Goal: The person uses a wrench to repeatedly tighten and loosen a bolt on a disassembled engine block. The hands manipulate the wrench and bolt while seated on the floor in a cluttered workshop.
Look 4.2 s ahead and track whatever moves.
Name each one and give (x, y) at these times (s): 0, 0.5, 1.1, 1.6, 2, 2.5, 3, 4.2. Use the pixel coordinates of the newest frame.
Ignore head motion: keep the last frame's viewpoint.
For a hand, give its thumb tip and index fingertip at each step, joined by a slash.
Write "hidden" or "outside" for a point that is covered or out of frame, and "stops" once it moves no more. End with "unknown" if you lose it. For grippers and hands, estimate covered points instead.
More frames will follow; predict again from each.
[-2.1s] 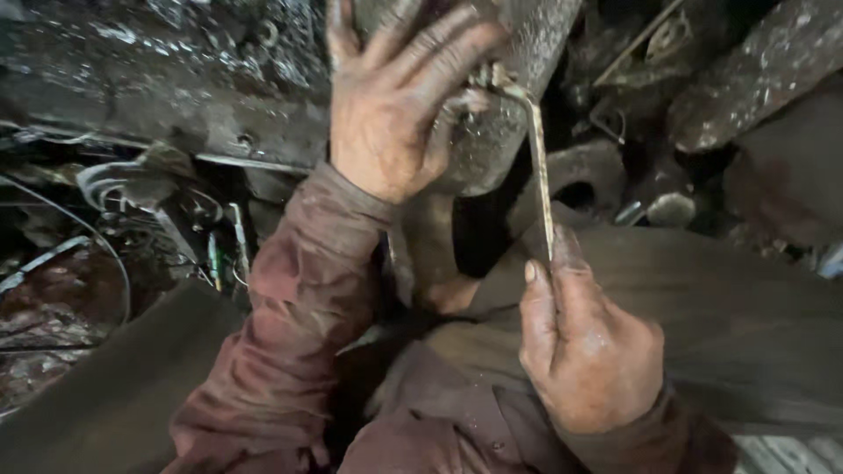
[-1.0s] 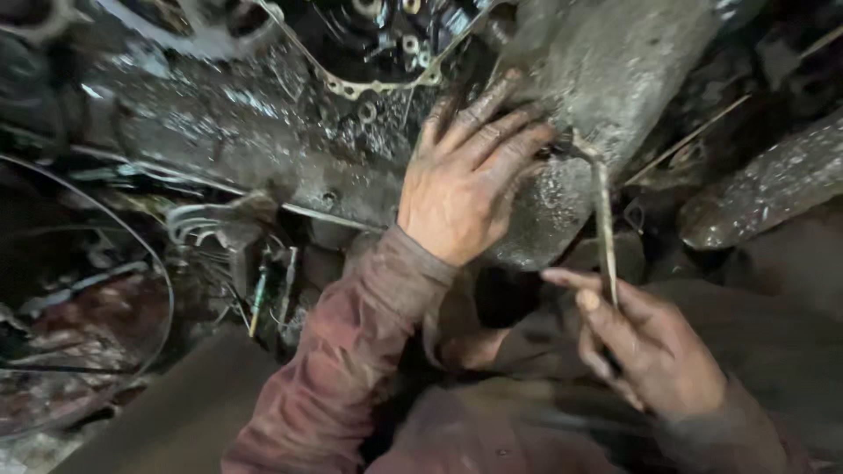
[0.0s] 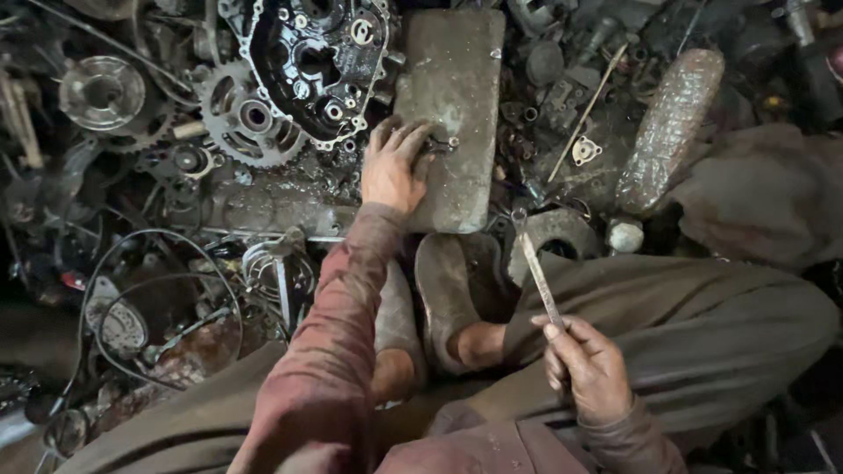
silver offset ring wrench: (544, 292) (511, 261) (505, 220) (492, 226) (490, 227) (491, 224) (487, 234) (501, 237)
small forked metal part with bolt: (440, 144) (435, 174) (451, 163) (439, 173) (436, 184) (438, 173) (440, 175) (434, 185)
left hand: (427, 158)/(427, 123) (425, 180)/(428, 151) (445, 169)/(451, 147) (430, 169)/(441, 155) (423, 178)/(430, 161) (431, 170)/(431, 154) (445, 189)/(440, 164) (450, 183)/(440, 158)
right hand: (551, 326)/(533, 319) (508, 295)/(506, 275) (504, 253)/(506, 232) (494, 255)/(493, 232) (487, 262)/(481, 235) (499, 260)/(483, 231) (487, 274)/(484, 240) (497, 265)/(487, 260)

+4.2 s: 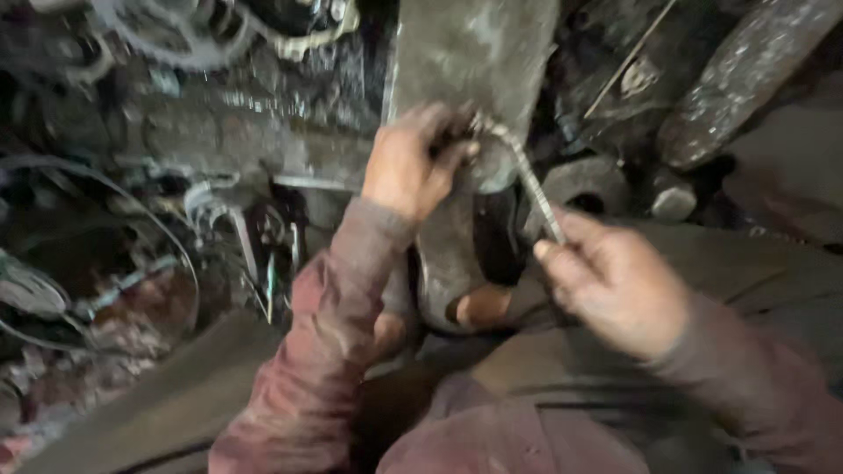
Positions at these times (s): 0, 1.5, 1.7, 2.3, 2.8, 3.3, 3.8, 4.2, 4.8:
silver offset ring wrench: (544, 207) (534, 229) (519, 209) (522, 209) (511, 171) (538, 149) (570, 230) (544, 228) (517, 223)
small forked metal part with bolt: (458, 129) (460, 142) (463, 134) (455, 141) (437, 94) (456, 68) (452, 81) (448, 93) (442, 137)
left hand: (483, 130)/(474, 93) (510, 216)/(522, 181) (450, 184)/(447, 146) (463, 167)/(437, 170) (427, 73)/(430, 66) (444, 89)/(461, 50) (480, 124)/(475, 102) (464, 124)/(462, 93) (429, 142)/(439, 111)
right hand: (538, 245)/(521, 233) (527, 255)/(533, 224) (524, 252)/(528, 212) (529, 272)/(530, 222) (537, 239)/(536, 205) (544, 197)/(544, 158) (581, 277)/(549, 255) (546, 282)/(546, 255) (523, 272)/(526, 228)

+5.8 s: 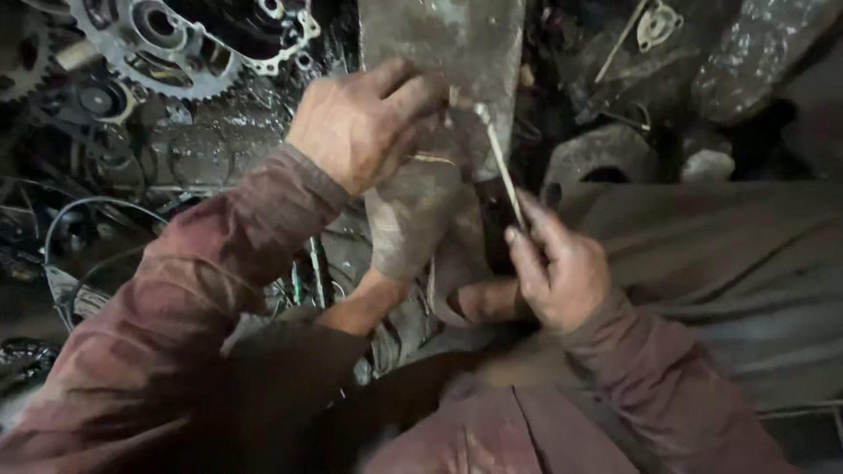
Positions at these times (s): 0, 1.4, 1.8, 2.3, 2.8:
silver offset ring wrench: (507, 179) (519, 186) (425, 125) (498, 88) (493, 117)
small forked metal part with bolt: (445, 100) (406, 96) (405, 100) (439, 133) (436, 131)
left hand: (431, 140)/(426, 97) (421, 122)/(404, 98) (419, 112)/(405, 98) (437, 149)/(444, 90) (433, 146)/(452, 116)
right hand: (511, 244)/(516, 198) (528, 238)/(532, 204) (452, 186)/(465, 148) (469, 145)/(487, 133) (509, 160)/(505, 159)

